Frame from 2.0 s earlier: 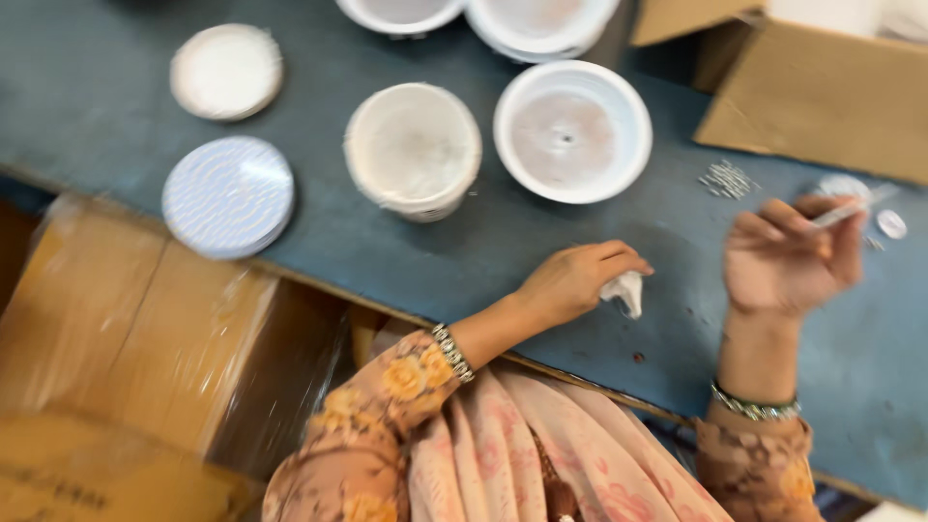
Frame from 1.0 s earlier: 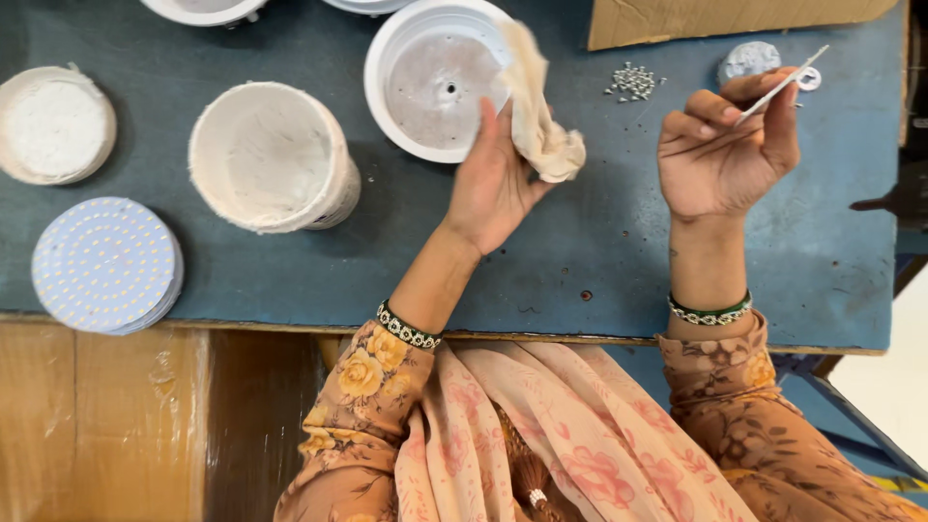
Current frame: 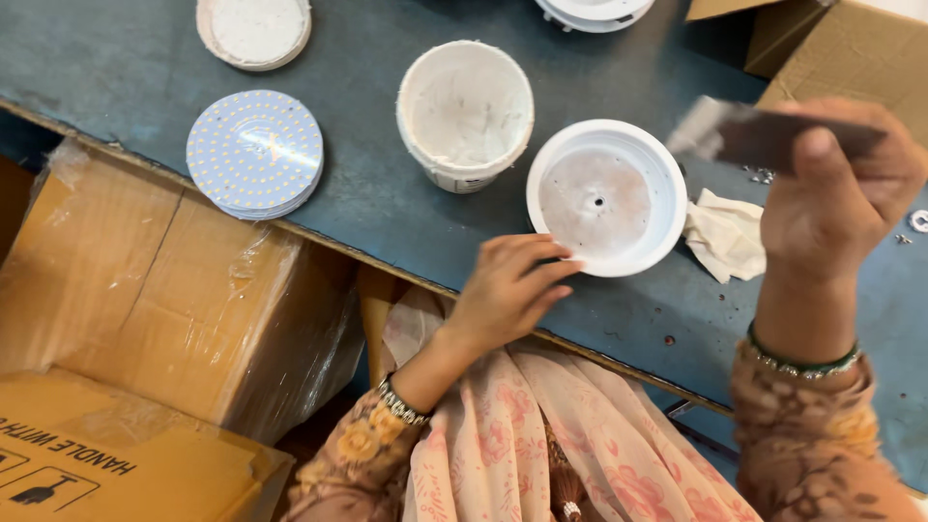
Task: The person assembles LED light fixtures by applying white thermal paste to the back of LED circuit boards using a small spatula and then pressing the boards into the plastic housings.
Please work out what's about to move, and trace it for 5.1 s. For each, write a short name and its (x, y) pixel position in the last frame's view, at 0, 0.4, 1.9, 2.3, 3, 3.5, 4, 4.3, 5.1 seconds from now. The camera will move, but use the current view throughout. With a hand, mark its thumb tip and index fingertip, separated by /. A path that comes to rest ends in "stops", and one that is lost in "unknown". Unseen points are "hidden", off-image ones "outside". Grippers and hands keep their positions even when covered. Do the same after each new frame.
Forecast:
flat metal spatula: (768, 136) (481, 112) (609, 65) (638, 165) (573, 214) (651, 168) (646, 112) (590, 102) (526, 118)
white thermal paste tub: (465, 115) (465, 115) (462, 115) (462, 117) (462, 117) (462, 117) (480, 111) (490, 133) (497, 144)
left hand: (559, 290)/(567, 265) (497, 199)/(386, 139) (487, 191)/(394, 143) (535, 225)/(511, 188) (541, 208)/(528, 180) (480, 236)/(459, 208) (507, 184)/(423, 86) (526, 201)/(434, 115) (529, 199)/(445, 126)
right hand: (811, 137)/(795, 129) (476, 101)/(468, 85) (670, 39)/(674, 28) (661, 168)/(653, 152) (587, 257)/(565, 236) (686, 194)/(676, 179) (682, 113)/(673, 103) (612, 108)/(604, 92) (549, 124)/(545, 120)

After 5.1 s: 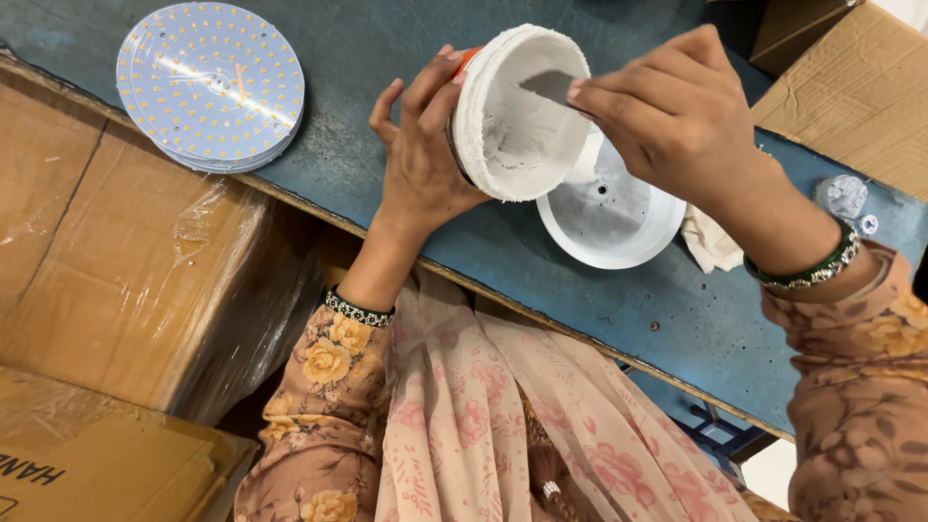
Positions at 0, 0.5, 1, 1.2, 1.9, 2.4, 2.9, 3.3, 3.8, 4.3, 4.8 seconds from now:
flat metal spatula: (555, 88) (557, 143) (573, 147) (612, 92) (664, 100) (594, 165) (616, 206) (626, 183) (605, 192) (591, 224) (586, 205)
round white light housing: (609, 191) (609, 191) (609, 191) (609, 191) (609, 191) (607, 186) (600, 199) (594, 206) (585, 195) (581, 198) (580, 185)
white thermal paste tub: (518, 113) (524, 120) (519, 114) (513, 109) (433, 54) stops
left hand: (533, 175)/(459, 85) (537, 172)/(468, 94) (534, 176)/(460, 89) (529, 178)/(449, 81) (472, 132)/(345, 48) (538, 178)/(520, 155) (544, 170)/(532, 159) (536, 180)/(531, 149) (527, 176)/(525, 140) (521, 170)/(520, 138) (522, 168)/(515, 134)
right hand: (578, 98)/(578, 94) (575, 152)/(569, 138) (593, 135)/(583, 122) (645, 87)/(630, 82) (705, 104)/(696, 97) (621, 208)/(599, 187) (643, 230)/(641, 213) (642, 215)/(639, 197) (599, 234)/(600, 205) (587, 257)/(586, 248) (604, 235)/(598, 216)

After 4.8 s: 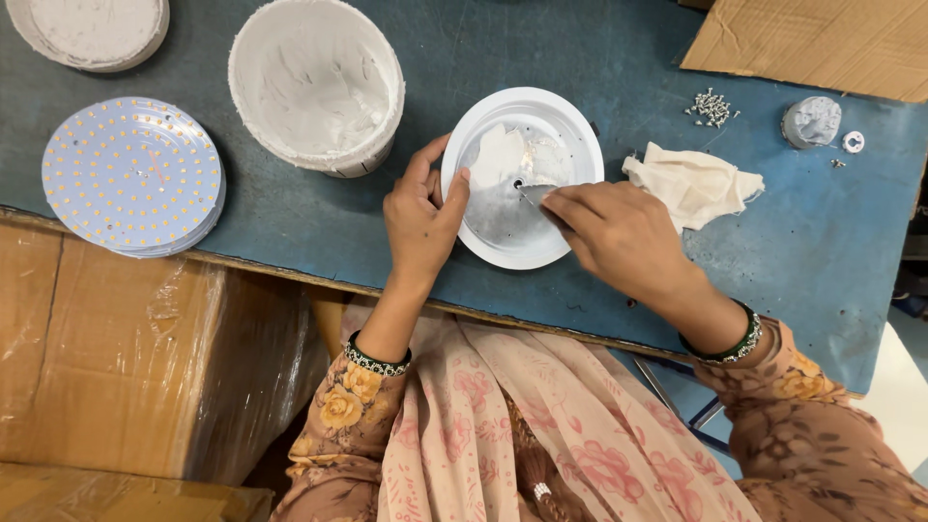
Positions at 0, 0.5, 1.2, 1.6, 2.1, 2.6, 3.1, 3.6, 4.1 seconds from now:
flat metal spatula: (536, 194) (517, 131) (499, 142) (496, 136) (526, 151) (542, 142) (540, 214) (532, 159) (584, 158)
round white light housing: (522, 177) (521, 177) (522, 173) (519, 173) (520, 172) (519, 173) (517, 175) (515, 174) (522, 158)
left hand: (465, 171)/(450, 138) (473, 161)/(458, 133) (475, 156)/(462, 131) (472, 152)/(465, 129) (470, 152)/(462, 128) (466, 156)/(456, 130) (461, 158)/(453, 134) (463, 155)/(456, 132) (459, 178)/(446, 148)
right hand: (562, 220)/(551, 203) (536, 140)/(526, 129) (525, 154)/(513, 148) (518, 133)/(507, 125) (566, 141)/(533, 147) (576, 153)/(548, 152) (578, 234)/(548, 221) (569, 158)/(545, 158) (624, 175)/(612, 161)

